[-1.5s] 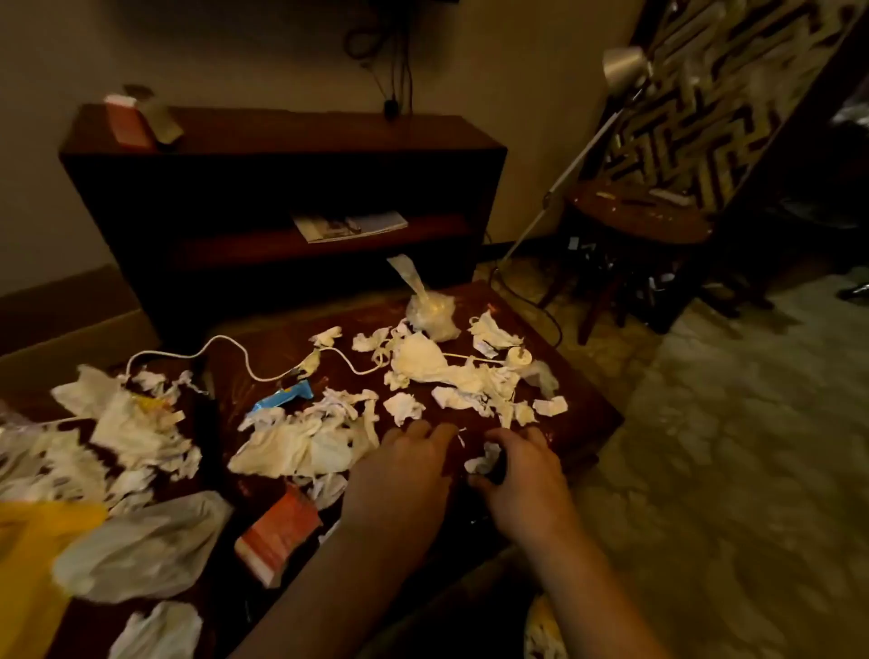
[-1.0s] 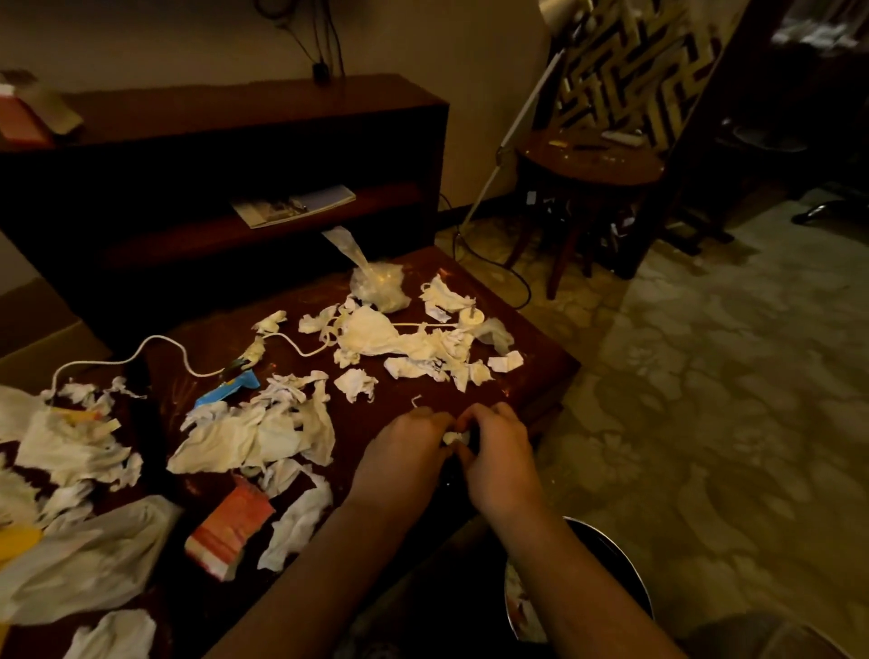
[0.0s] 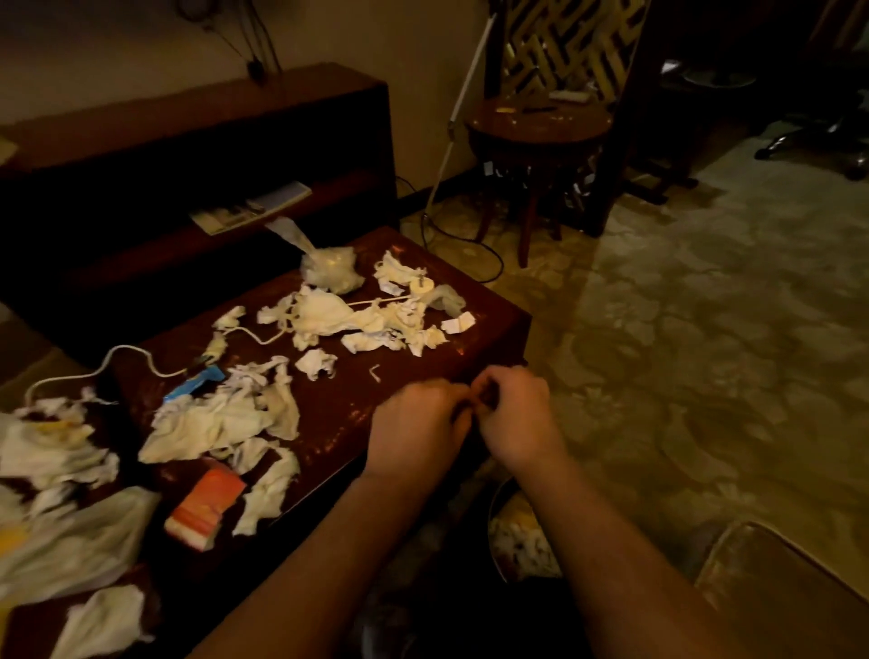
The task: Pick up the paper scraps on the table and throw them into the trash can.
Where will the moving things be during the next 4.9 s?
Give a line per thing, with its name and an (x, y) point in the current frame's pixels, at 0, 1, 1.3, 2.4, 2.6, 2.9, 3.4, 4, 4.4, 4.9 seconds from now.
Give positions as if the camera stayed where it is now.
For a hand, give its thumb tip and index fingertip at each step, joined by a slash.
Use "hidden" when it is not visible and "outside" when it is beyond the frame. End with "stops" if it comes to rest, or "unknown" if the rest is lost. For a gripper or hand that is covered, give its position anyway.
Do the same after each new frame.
small cream crumpled paper scrap: (426, 338) (425, 356) (455, 369) (447, 366) (471, 393) (507, 435) (571, 507) hidden hidden hidden
small rectangular white paper scrap: (458, 322) (458, 322) (458, 322) (458, 322) (458, 322) (458, 322) (458, 322) (458, 322) (481, 343) hidden
left hand: (471, 407)/(478, 393) (419, 350)/(424, 336) (444, 369)/(446, 345) (410, 385)/(421, 377) (392, 388)/(403, 380) (487, 400)/(495, 395) (543, 458)/(550, 445) (434, 362)/(433, 314) (457, 358)/(458, 325) (565, 447)/(576, 434)
right hand: (479, 405)/(470, 399) (429, 355)/(424, 349) (473, 364)/(468, 360) (430, 377)/(440, 346) (442, 366)/(439, 366) (526, 417)/(527, 423) (576, 477)/(578, 470) (452, 333)/(462, 301) (473, 341)/(467, 334) (568, 463)/(567, 451)

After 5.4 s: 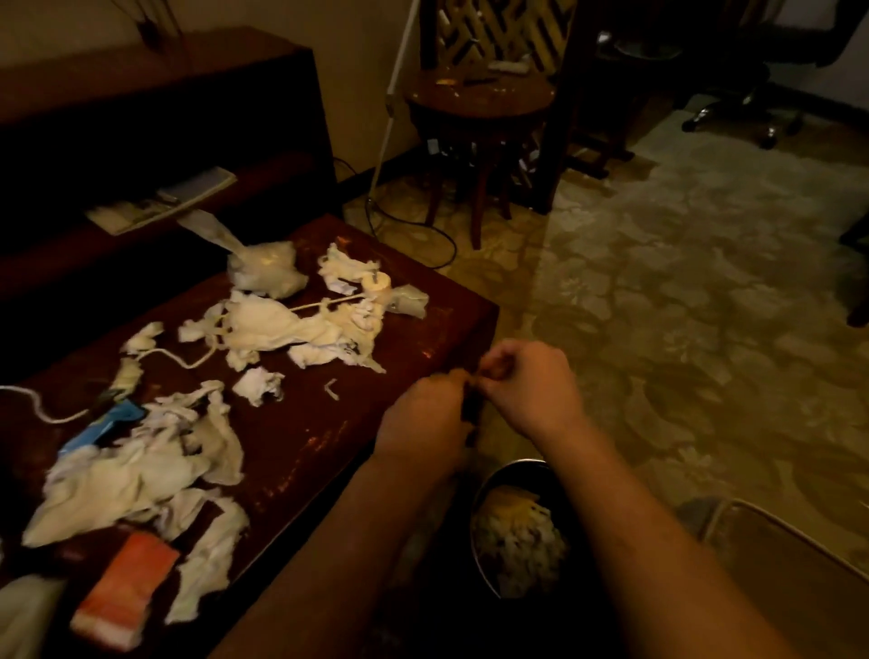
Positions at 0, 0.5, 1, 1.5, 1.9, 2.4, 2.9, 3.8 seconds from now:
greyish crumpled scrap: (407, 300) (407, 300) (447, 349) hidden hidden hidden hidden hidden
ragged white paper scrap: (326, 353) (326, 353) (326, 353) (326, 353) (326, 353) (345, 366) (350, 376) (468, 362)
left hand: (467, 417)/(471, 384) (368, 381)/(359, 328) (436, 363)/(432, 318) (557, 485)/(540, 474) (395, 376)/(401, 362) (324, 385)/(331, 369) (326, 380)/(325, 361) (393, 350)/(384, 355)
right hand: (468, 376)/(482, 371) (399, 329)/(400, 293) (470, 350)/(461, 351) (555, 472)/(562, 445) (413, 373)/(411, 359) (365, 370)/(357, 365) (335, 394)/(348, 352) (457, 360)/(457, 364)

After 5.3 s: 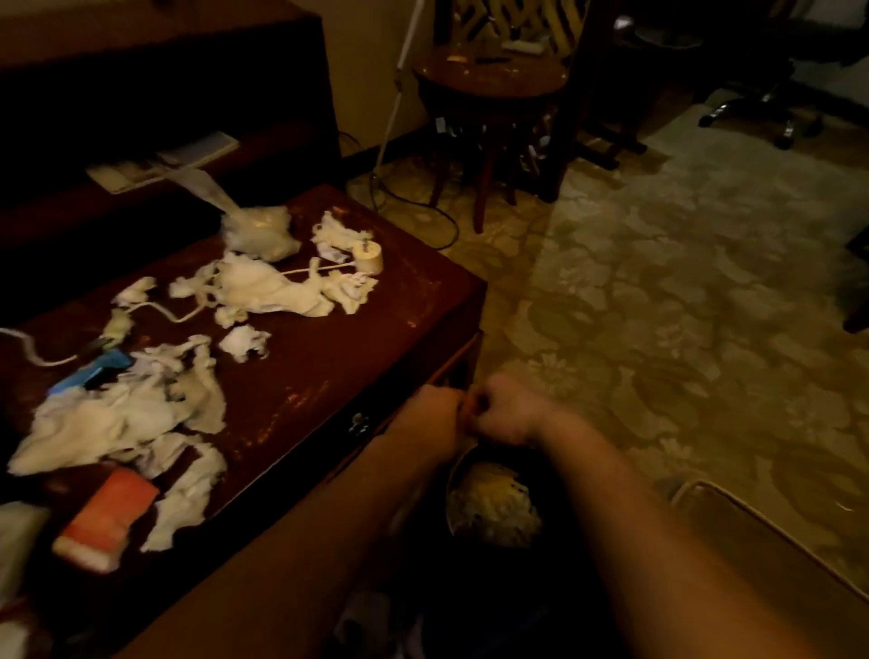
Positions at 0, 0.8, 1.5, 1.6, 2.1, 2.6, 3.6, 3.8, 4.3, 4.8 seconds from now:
crumpled cream tissue: (136, 412) (155, 440) (238, 330) (276, 321) (525, 438) hidden hidden hidden hidden hidden
cream crumpled paper scrap: (348, 289) (348, 289) (348, 289) (348, 289) (348, 289) (348, 289) (355, 315) (365, 321) (488, 405) (529, 504)
left hand: (460, 419)/(460, 415) (124, 411)/(136, 404) (198, 314)/(200, 317) (243, 312)/(244, 311) (490, 413)/(490, 395) (504, 454)/(518, 427) (334, 339)/(348, 291) (353, 348)/(354, 297) (489, 404)/(480, 408) (525, 471)/(515, 457)
right hand: (472, 418)/(470, 427) (164, 431)/(178, 381) (213, 347)/(211, 326) (263, 330)/(260, 313) (523, 444)/(535, 431) (529, 455)/(536, 436) (359, 327)/(351, 321) (382, 328)/(375, 316) (497, 416)/(501, 410) (546, 462)/(550, 467)

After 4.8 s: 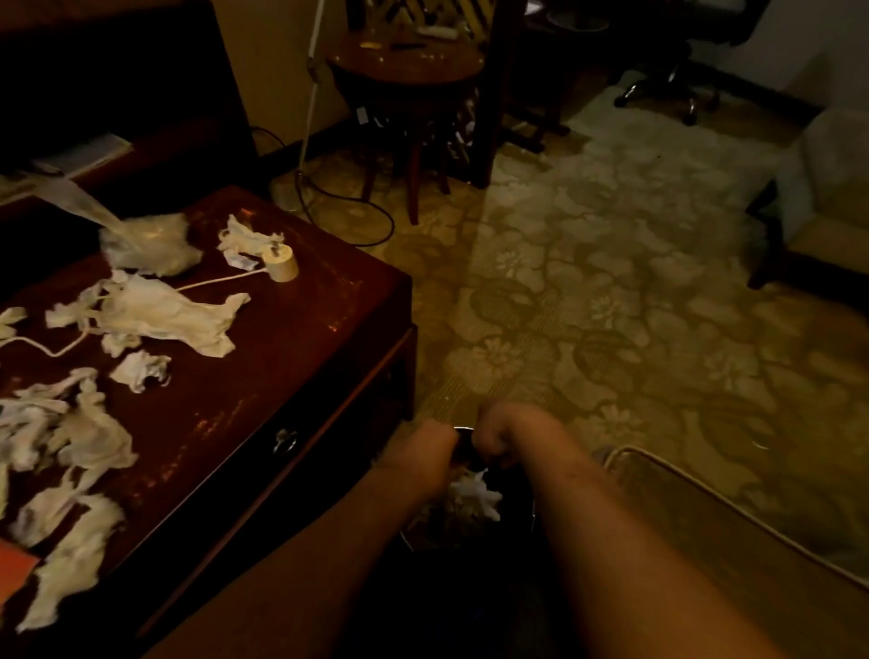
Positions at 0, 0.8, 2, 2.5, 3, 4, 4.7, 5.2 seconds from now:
large cream tissue: (168, 312) (168, 312) (343, 294) (456, 437) (456, 488) stops
orange paper packet: (12, 571) (12, 571) (12, 571) (12, 571) (12, 571) outside (30, 470) (417, 402)
left hand: (464, 462)/(455, 450) (190, 403)/(196, 350) (291, 348)/(324, 306) (443, 442)/(463, 428) (414, 446)/(409, 434) outside outside/(6, 338) (392, 400)/(396, 397)
right hand: (482, 452)/(488, 455) (227, 399)/(175, 340) (330, 331)/(311, 328) (469, 451)/(468, 452) (420, 438)/(408, 433) outside (12, 500)/(1, 486) (418, 403)/(434, 409)

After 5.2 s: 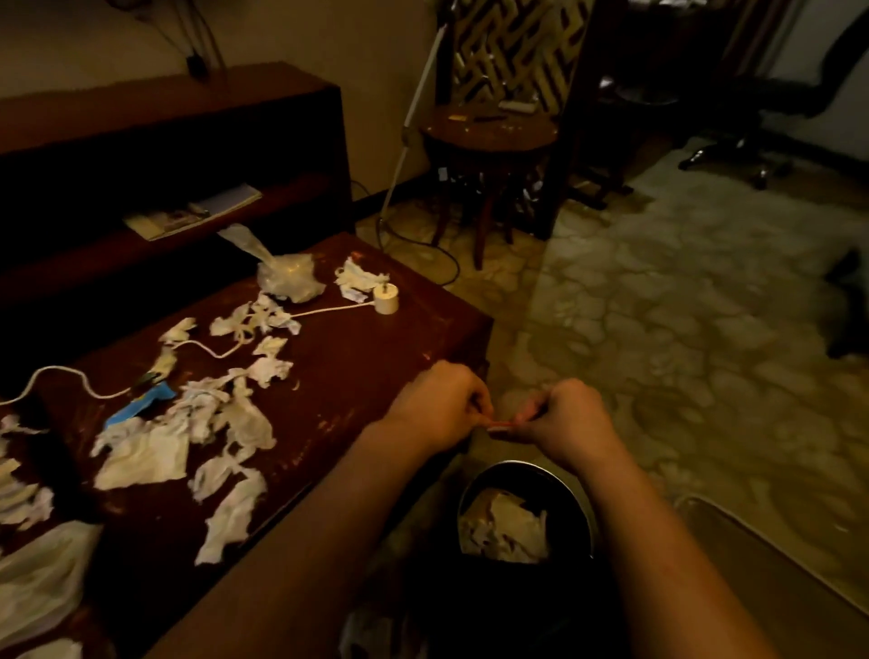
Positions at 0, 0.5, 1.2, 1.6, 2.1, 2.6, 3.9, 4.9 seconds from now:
orange paper packet: (500, 428) (506, 518) stops
long white tissue strip: (231, 515) (231, 515) (224, 523) (298, 465) hidden hidden hidden hidden
beige crumpled tissue: (247, 420) (247, 420) (247, 420) hidden hidden hidden (268, 394) (524, 465)
small twisted white paper scrap: (212, 476) (212, 476) (212, 476) (212, 476) (212, 476) (212, 476) (243, 430) hidden
left hand: (485, 422)/(489, 420) (498, 479)/(497, 473) (176, 531)/(170, 497) (295, 457)/(291, 456) (512, 463)/(517, 473) (477, 478)/(469, 472) (238, 431)/(229, 429) (507, 461)/(500, 469)
right hand: (505, 428)/(522, 434) (536, 476)/(546, 460) (215, 524)/(233, 493) (297, 458)/(289, 458) (520, 463)/(532, 453) (484, 439)/(466, 437) (290, 398)/(284, 391) (545, 474)/(545, 462)

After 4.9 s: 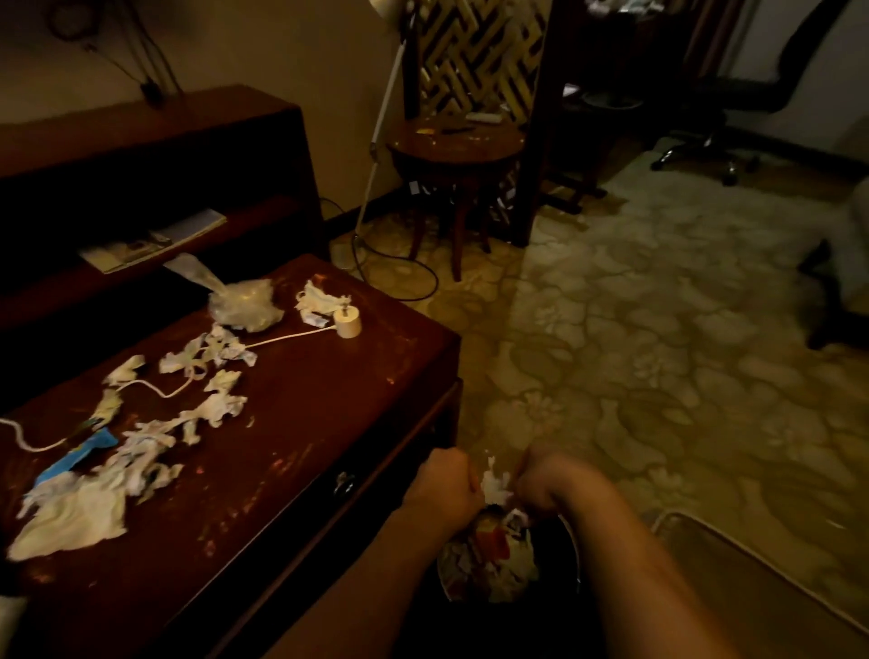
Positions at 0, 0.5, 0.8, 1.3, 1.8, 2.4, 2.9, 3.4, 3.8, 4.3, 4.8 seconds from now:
beige crumpled tissue: (497, 489) (522, 553) hidden hidden hidden hidden hidden hidden hidden hidden hidden
flat cream tissue: (71, 519) (71, 519) (71, 519) (71, 519) (129, 508) (156, 455) (457, 462) (500, 561) (500, 561) hidden hidden
left hand: (478, 487)/(472, 496) (480, 529)/(478, 525) (339, 470)/(340, 481) (136, 512)/(139, 477) (63, 522)/(70, 504) (75, 465)/(79, 458) (428, 460)/(427, 457) (504, 498)/(502, 506) (374, 458)/(386, 467) (64, 519)/(41, 475) (95, 475)/(101, 466)
right hand: (518, 498)/(520, 484) (515, 516)/(525, 492) (356, 464)/(363, 475) (142, 495)/(139, 469) (121, 488)/(98, 476) (85, 471)/(86, 459) (437, 472)/(445, 471) (516, 507)/(527, 492) (410, 465)/(409, 472) (156, 479)/(174, 449) (159, 468)/(173, 459)

